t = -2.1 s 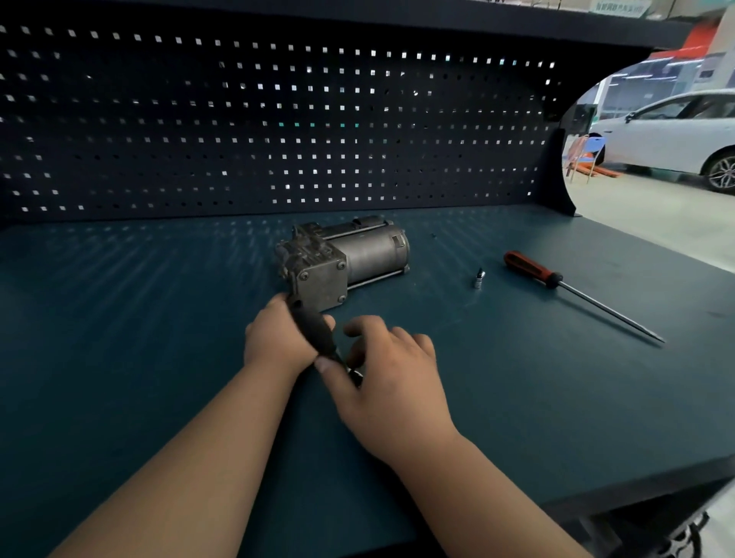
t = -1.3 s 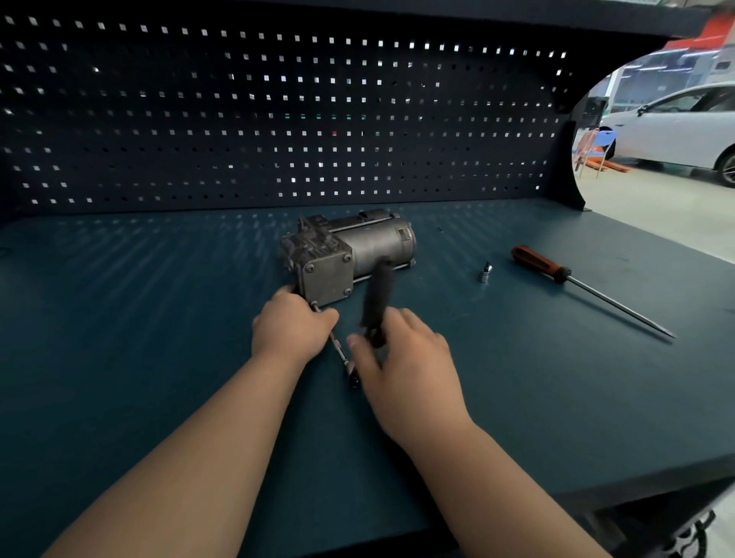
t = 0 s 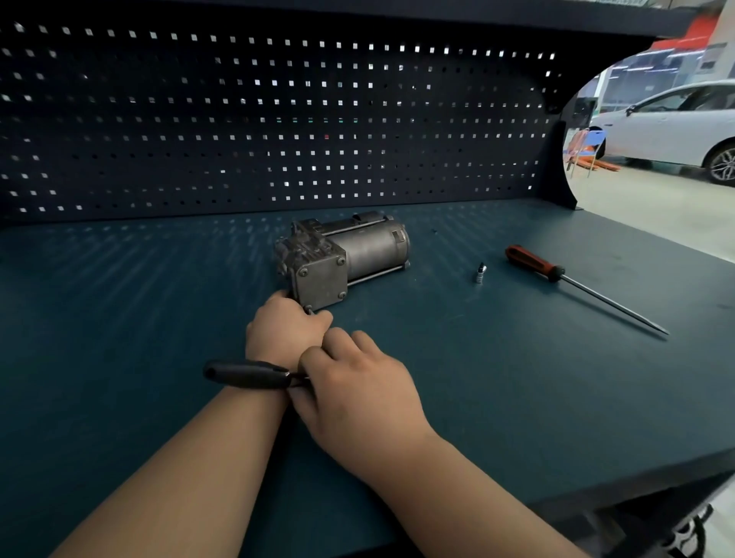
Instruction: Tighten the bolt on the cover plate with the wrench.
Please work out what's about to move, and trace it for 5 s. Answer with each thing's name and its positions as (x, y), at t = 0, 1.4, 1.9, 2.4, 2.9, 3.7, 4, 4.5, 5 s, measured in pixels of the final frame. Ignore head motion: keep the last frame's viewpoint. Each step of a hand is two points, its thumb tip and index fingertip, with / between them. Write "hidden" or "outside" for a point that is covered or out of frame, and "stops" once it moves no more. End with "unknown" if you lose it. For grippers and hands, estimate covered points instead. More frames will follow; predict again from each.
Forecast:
black-handled ratchet wrench: (285, 377) (394, 328) (378, 328) (316, 352) (395, 333) (352, 330) (408, 329) (294, 369) (398, 332)
left hand: (319, 313)/(305, 313) (330, 302)/(308, 334) (320, 309)/(301, 321) (320, 309)/(303, 314) (317, 307)/(301, 319) (313, 308)/(302, 316) (326, 306)/(313, 330) (316, 310)/(304, 322) (325, 304)/(309, 326)
right hand: (290, 392)/(316, 387) (368, 323)/(374, 337) (348, 332)/(366, 346) (307, 361)/(328, 361) (366, 332)/(370, 348) (329, 340)/(345, 349) (386, 327)/(390, 359) (307, 397)/(321, 387) (363, 334)/(363, 353)

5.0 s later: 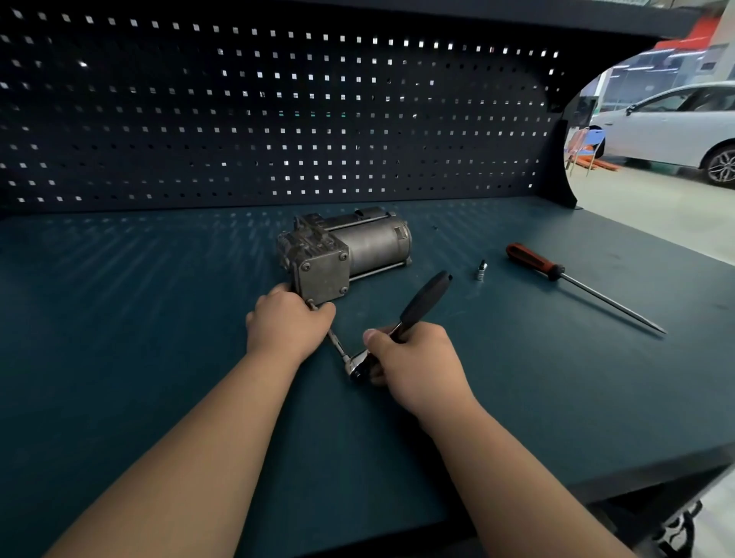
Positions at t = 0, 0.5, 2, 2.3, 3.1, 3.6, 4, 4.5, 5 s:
black-handled ratchet wrench: (401, 328) (300, 359) (401, 327) (382, 324) (399, 326) (288, 364) (359, 324) (357, 321) (330, 333)
left hand: (327, 299)/(311, 320) (318, 305)/(300, 308) (326, 302)/(303, 312) (320, 302)/(301, 302) (321, 300)/(301, 315) (315, 306)/(299, 308) (321, 303)/(308, 320) (323, 304)/(307, 316) (316, 308)/(304, 315)
right hand: (365, 329)/(366, 348) (318, 383)/(326, 374) (362, 331)/(365, 347) (346, 331)/(351, 341) (360, 329)/(362, 346) (309, 360)/(309, 350) (331, 336)/(354, 341) (334, 336)/(346, 335) (313, 342)/(338, 348)

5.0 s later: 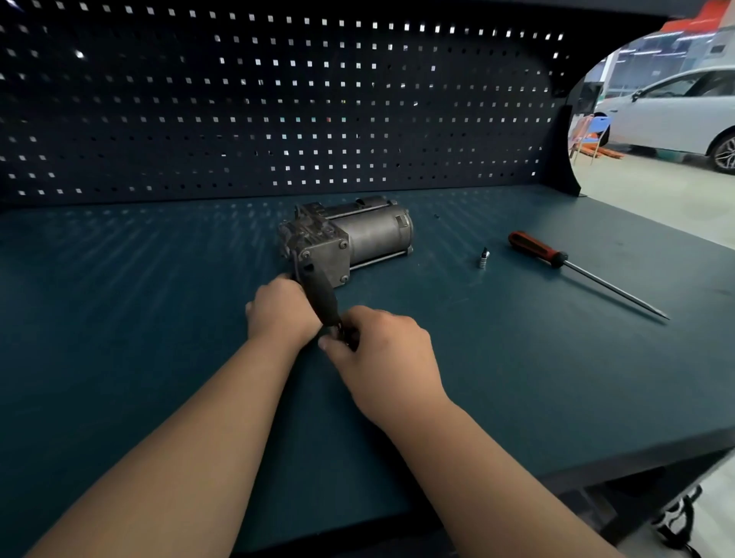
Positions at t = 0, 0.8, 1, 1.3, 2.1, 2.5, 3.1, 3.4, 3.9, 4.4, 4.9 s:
black-handled ratchet wrench: (333, 320) (304, 342) (372, 309) (412, 306) (440, 295) (399, 345) (397, 365) (388, 389) (399, 349) (385, 341) (397, 327)
left hand: (319, 297)/(307, 304) (322, 293)/(307, 305) (326, 290)/(309, 308) (315, 278)/(307, 284) (340, 300)/(336, 234) (325, 301)/(335, 241) (323, 302)/(340, 240) (326, 303)/(340, 242) (316, 298)/(340, 240) (333, 305)/(336, 236) (325, 297)/(336, 232)
right hand: (316, 329)/(341, 335) (305, 339)/(321, 329) (339, 321)/(359, 337) (384, 301)/(387, 329) (406, 319)/(397, 311) (395, 329)/(381, 324) (397, 329)/(390, 324) (385, 342)/(394, 330) (399, 338)/(387, 325) (390, 332)/(377, 318) (381, 328)/(376, 325)

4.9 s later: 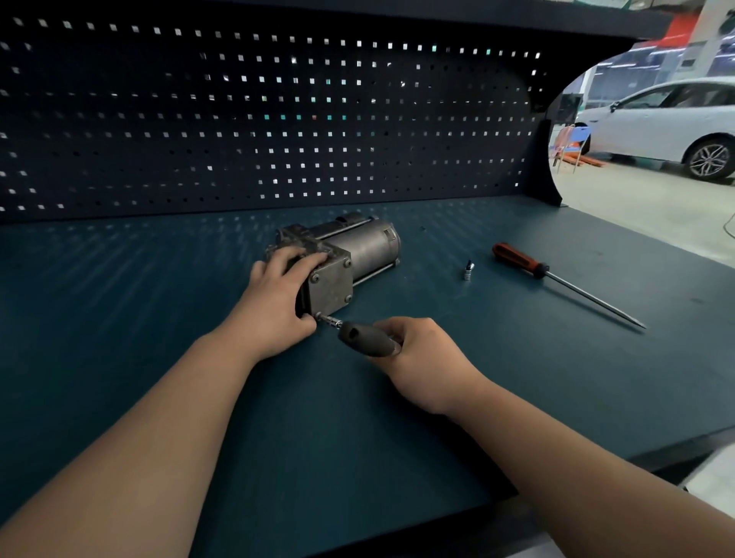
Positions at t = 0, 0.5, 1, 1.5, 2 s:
black-handled ratchet wrench: (381, 343) (419, 328) (420, 324) (399, 341) (444, 340)
left hand: (311, 313)/(320, 249) (304, 308)/(310, 255) (366, 330)/(327, 360) (328, 320)/(304, 348) (382, 344)/(351, 328)
right hand: (365, 344)/(361, 341) (419, 328)/(425, 328) (410, 283)/(417, 273) (367, 303)/(367, 344) (385, 341)/(410, 339)

